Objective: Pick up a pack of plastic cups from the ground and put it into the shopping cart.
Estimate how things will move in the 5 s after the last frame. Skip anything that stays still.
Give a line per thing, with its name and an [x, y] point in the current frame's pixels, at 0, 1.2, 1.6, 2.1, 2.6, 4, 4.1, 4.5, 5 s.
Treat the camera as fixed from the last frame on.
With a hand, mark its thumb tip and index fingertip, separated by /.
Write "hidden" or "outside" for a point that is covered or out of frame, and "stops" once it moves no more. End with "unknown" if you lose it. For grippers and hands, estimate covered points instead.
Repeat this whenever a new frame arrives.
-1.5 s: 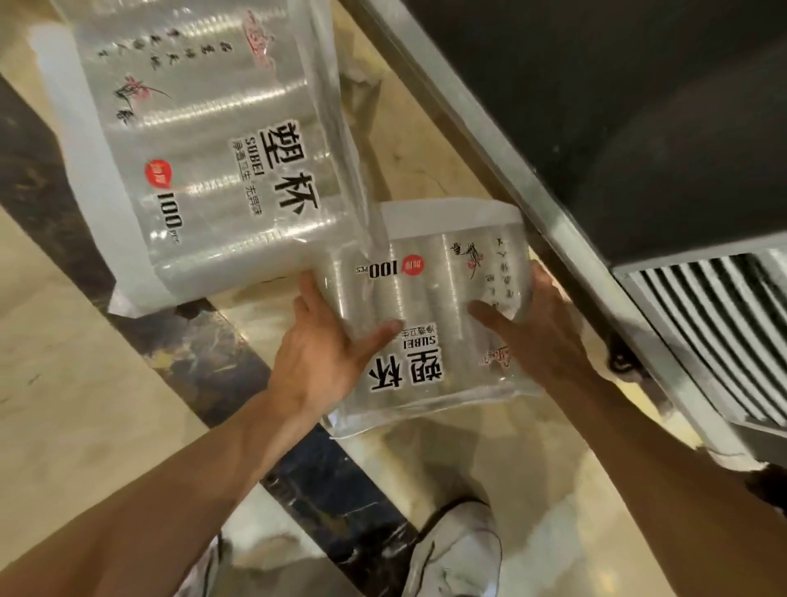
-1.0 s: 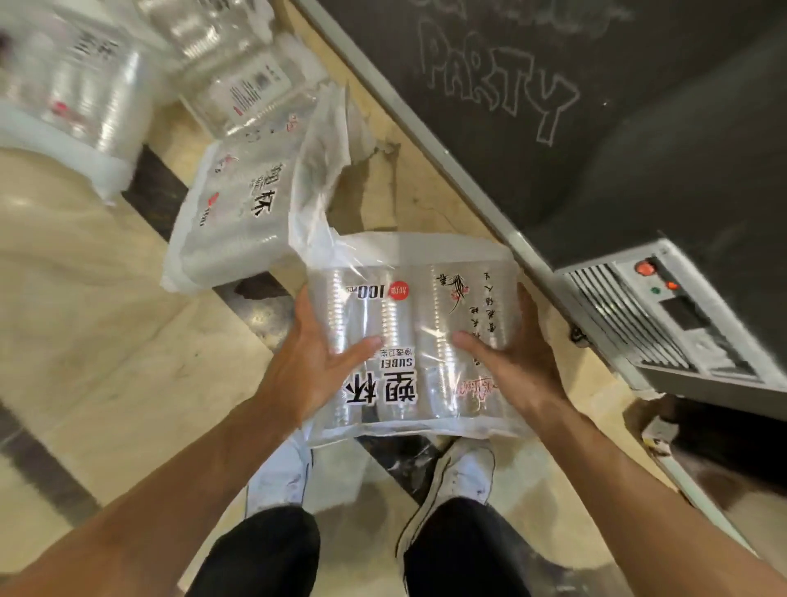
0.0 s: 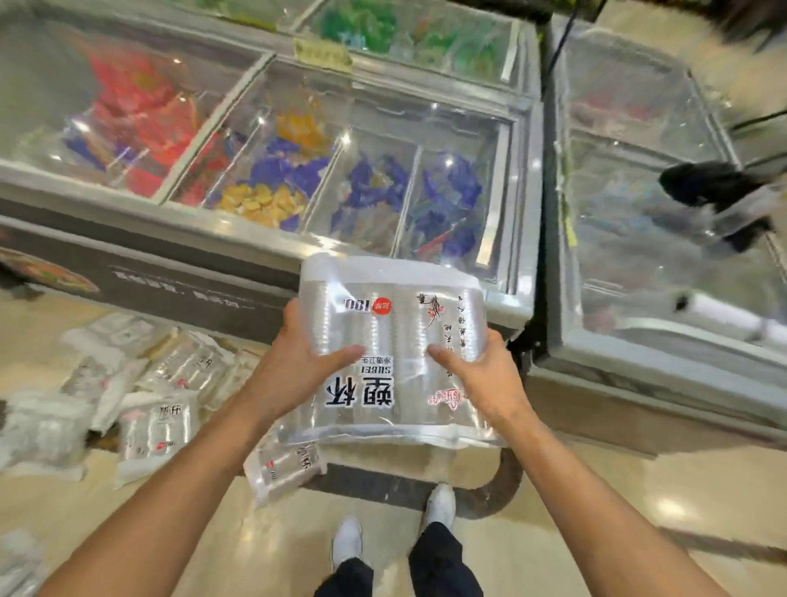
pack of clear plastic cups: [391, 354] outside outside outside outside hidden hidden hidden hidden
left hand: [362, 346]/[315, 299] outside outside outside outside unknown
right hand: [427, 349]/[460, 335] outside outside outside outside unknown

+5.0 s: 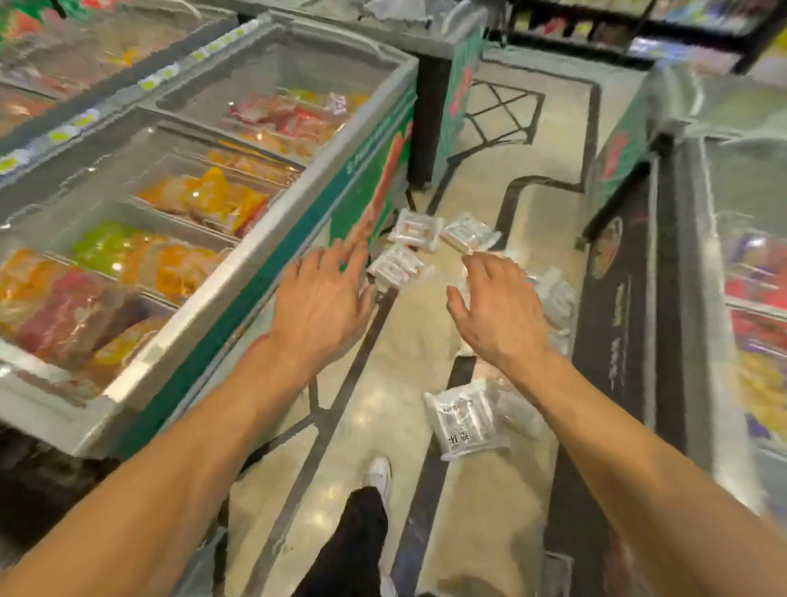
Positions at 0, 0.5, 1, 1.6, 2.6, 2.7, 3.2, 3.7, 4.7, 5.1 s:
pack of clear plastic cups: [465, 418] [465, 418] [465, 418] [462, 419] [456, 289] [446, 277] [302, 354] outside hidden hidden
left hand: [374, 283]/[361, 239] [458, 289]/[445, 268] [456, 388]/[439, 375] [463, 424]/[435, 403] [442, 273]/[427, 263] [428, 263]/[417, 251] [268, 355]/[245, 351] outside unknown
right hand: [456, 288]/[473, 266] [512, 308]/[529, 295] [495, 388]/[506, 382] [472, 413]/[487, 401] [474, 266]/[488, 263] [467, 254]/[477, 251] [315, 307]/[325, 283] outside unknown

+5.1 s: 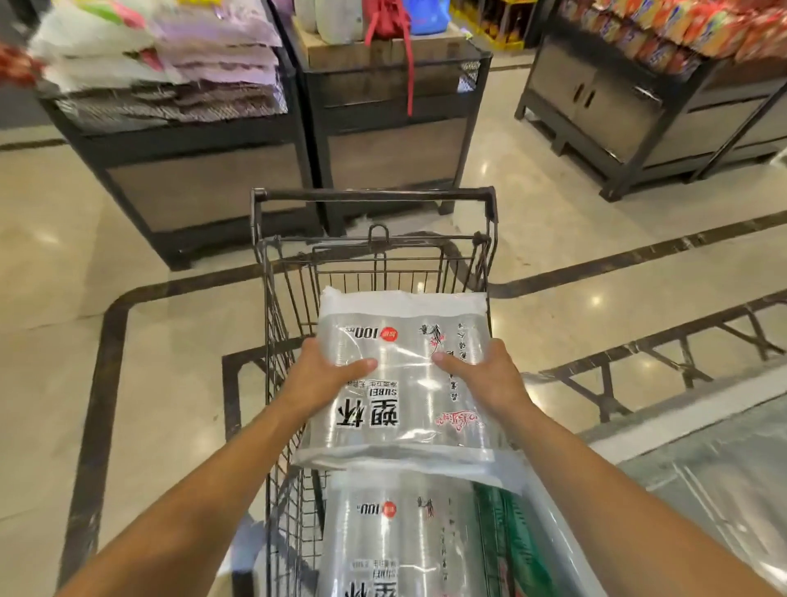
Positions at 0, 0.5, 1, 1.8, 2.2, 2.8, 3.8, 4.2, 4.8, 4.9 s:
left hand: [379, 366]/[361, 354] [387, 377]/[356, 375] [393, 363]/[350, 351] unknown
right hand: [434, 349]/[477, 337] [421, 368]/[465, 361] [438, 361]/[465, 352] outside unknown

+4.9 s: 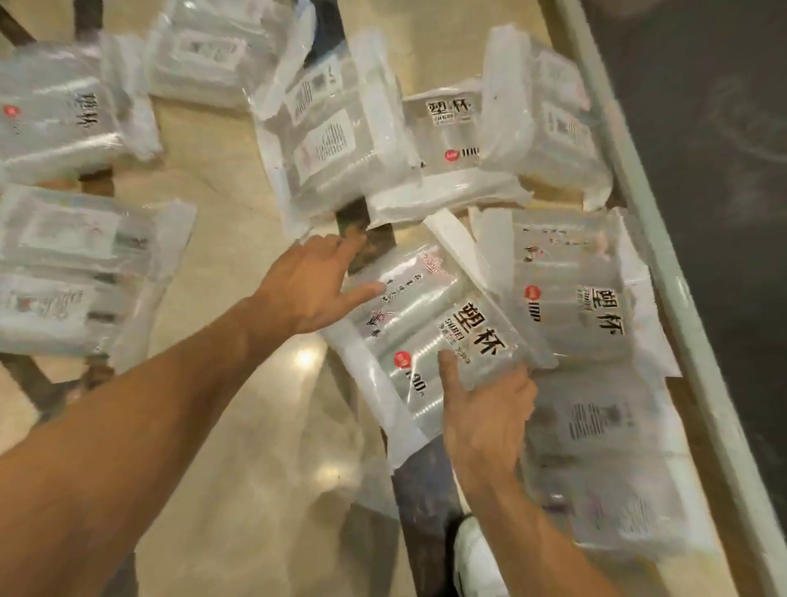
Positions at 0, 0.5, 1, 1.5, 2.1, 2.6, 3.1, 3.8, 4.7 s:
pack of clear plastic cups: [430, 332] [408, 338] hidden hidden hidden hidden hidden hidden hidden
left hand: [385, 283]/[358, 241] [381, 317]/[337, 261] unknown
right hand: [438, 353]/[507, 368] [408, 376]/[467, 374] unknown

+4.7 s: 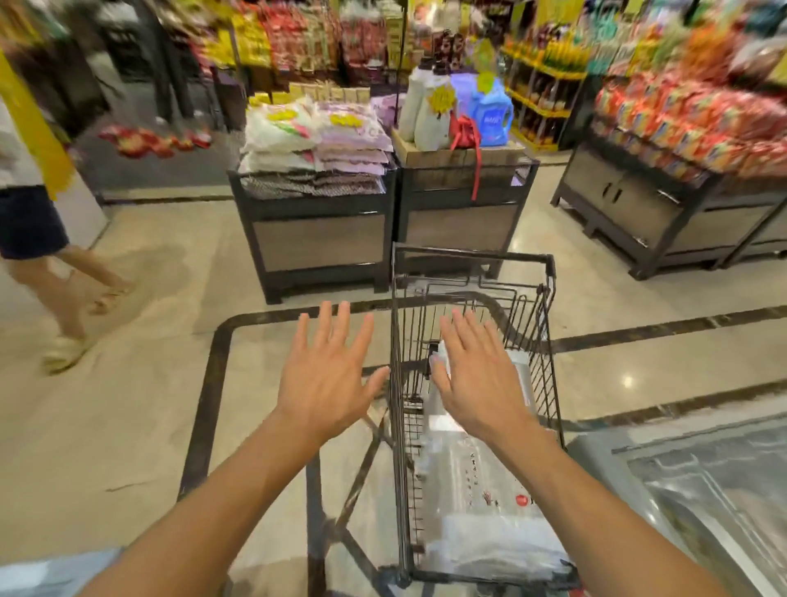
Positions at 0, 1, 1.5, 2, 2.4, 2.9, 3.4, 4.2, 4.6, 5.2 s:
pack of clear plastic cups: [486, 375] [486, 375] [486, 375] [486, 375] [486, 375] [486, 375] [486, 375] [473, 460] [507, 589] outside
pack of clear plastic cups: [486, 492] [486, 492] [486, 492] [486, 492] [486, 492] [486, 492] [486, 492] [505, 576] outside outside
black wire shopping cart: [477, 412] [477, 412] [477, 412] [477, 412] [477, 412] [477, 412] [450, 413] [442, 520] outside outside
left hand: [392, 363]/[372, 307] [367, 155]/[371, 131] [428, 117]/[445, 105] [501, 134]/[529, 137] [523, 186]/[553, 195] [501, 242]/[530, 270] [488, 253]/[506, 293] [472, 316]/[498, 363] [485, 401]/[520, 451] outside
right hand: [434, 352]/[446, 311] [383, 162]/[412, 153] [439, 133]/[470, 139] [506, 160]/[532, 175] [499, 196]/[504, 219] [471, 228]/[455, 254] [447, 263]/[425, 286] [425, 320]/[401, 356] [433, 400]/[404, 457] outside

